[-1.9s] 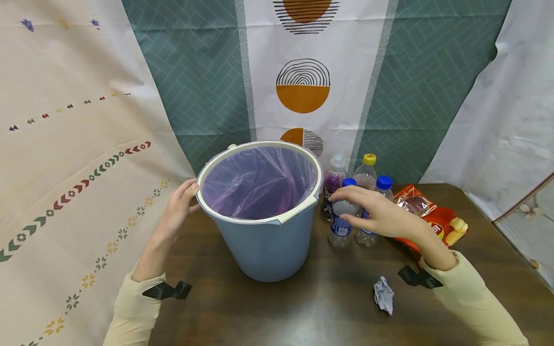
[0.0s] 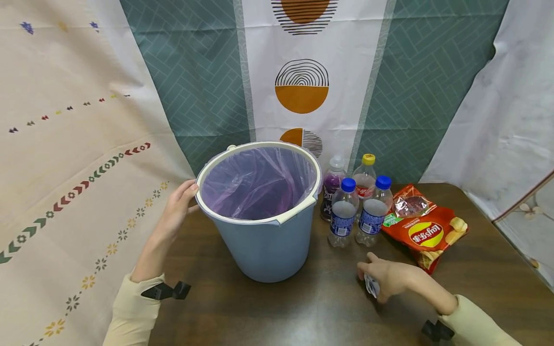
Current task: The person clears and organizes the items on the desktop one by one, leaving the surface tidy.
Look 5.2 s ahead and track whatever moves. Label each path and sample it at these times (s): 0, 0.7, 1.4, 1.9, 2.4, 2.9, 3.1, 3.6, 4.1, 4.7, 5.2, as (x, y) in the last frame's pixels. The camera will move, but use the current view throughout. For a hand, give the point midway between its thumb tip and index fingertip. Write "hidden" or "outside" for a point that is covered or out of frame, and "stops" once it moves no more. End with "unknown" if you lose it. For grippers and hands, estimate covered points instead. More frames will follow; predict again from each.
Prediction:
crumpled white paper: (372, 285) (362, 258) (355, 252) (348, 246) (344, 227) (342, 211) (343, 206) (335, 184) (316, 165) hidden hidden
right hand: (368, 294) (355, 268) (347, 258) (341, 252) (337, 229) (339, 212) (339, 208) (330, 186) (309, 167) (289, 161) (324, 154)

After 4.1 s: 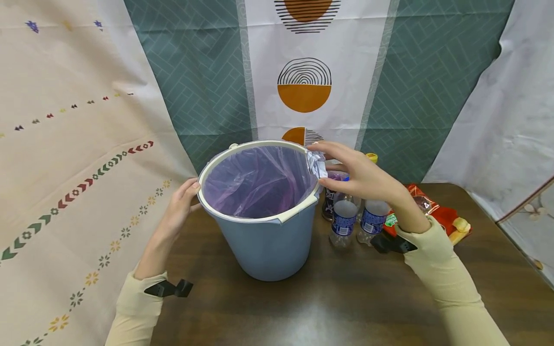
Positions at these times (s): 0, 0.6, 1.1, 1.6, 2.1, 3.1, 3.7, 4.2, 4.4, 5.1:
blue-capped Pepsi bottle: (345, 215) (345, 215) (345, 215) (345, 215) (345, 215) (342, 213) (340, 210) (339, 206) (340, 205) (346, 194)
right hand: (311, 167) (290, 160) (326, 154) (338, 165) (343, 173) (340, 198) (338, 195) (340, 193) (341, 190) (350, 181)

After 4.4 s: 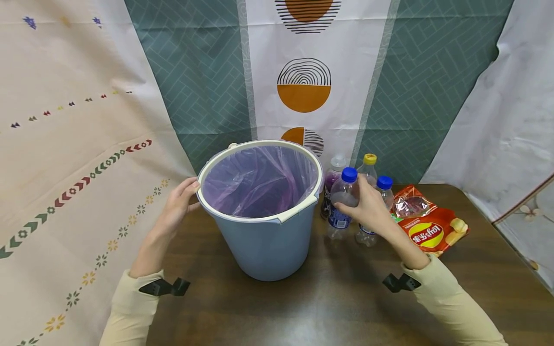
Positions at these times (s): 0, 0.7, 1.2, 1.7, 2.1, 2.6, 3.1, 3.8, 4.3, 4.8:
blue-capped Pepsi bottle: (343, 205) (349, 196) (353, 191) (358, 185) (362, 174) (367, 160) (368, 149) (367, 133) (355, 131) (316, 149)
right hand: (341, 191) (349, 181) (353, 177) (360, 171) (366, 159) (374, 143) (379, 131) (382, 118) (372, 116) (324, 130)

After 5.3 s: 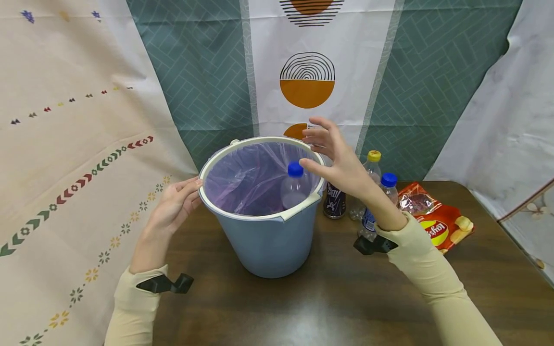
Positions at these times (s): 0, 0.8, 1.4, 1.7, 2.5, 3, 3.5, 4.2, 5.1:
blue-capped Pepsi bottle: (371, 217) (371, 217) (371, 217) (371, 217) (371, 217) (371, 217) (377, 209) (373, 205) (367, 189)
right hand: (302, 141) (328, 140) (343, 149) (354, 151) (380, 161) (379, 174) (375, 181) (371, 184) (366, 168)

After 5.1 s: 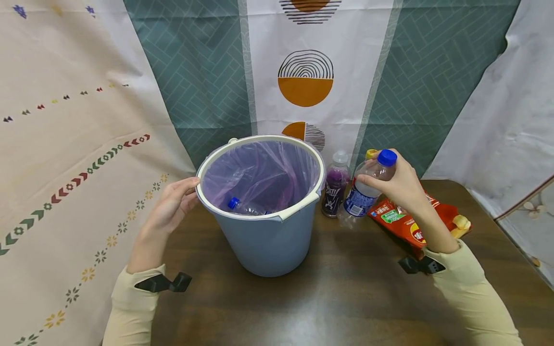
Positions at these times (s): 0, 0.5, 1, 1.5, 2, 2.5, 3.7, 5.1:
blue-capped Pepsi bottle: (366, 190) (366, 187) (369, 180) (374, 172) (382, 165) (391, 150) (342, 139) (300, 200)
right hand: (364, 167) (364, 163) (370, 156) (381, 145) (391, 137) (409, 117) (361, 109) (319, 146)

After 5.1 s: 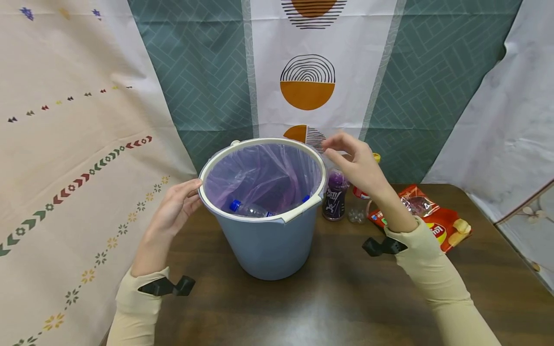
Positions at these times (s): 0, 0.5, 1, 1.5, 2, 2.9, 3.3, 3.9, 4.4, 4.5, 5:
yellow-capped Coca-Cola bottle: (361, 195) (361, 195) (361, 195) (361, 195) (366, 187) (370, 184) (370, 182) (372, 175) (377, 160) (379, 156) (381, 138)
right hand: (322, 148) (347, 149) (375, 148) (380, 157) (372, 170) (376, 169) (377, 166) (380, 155) (390, 137) (393, 133) (403, 115)

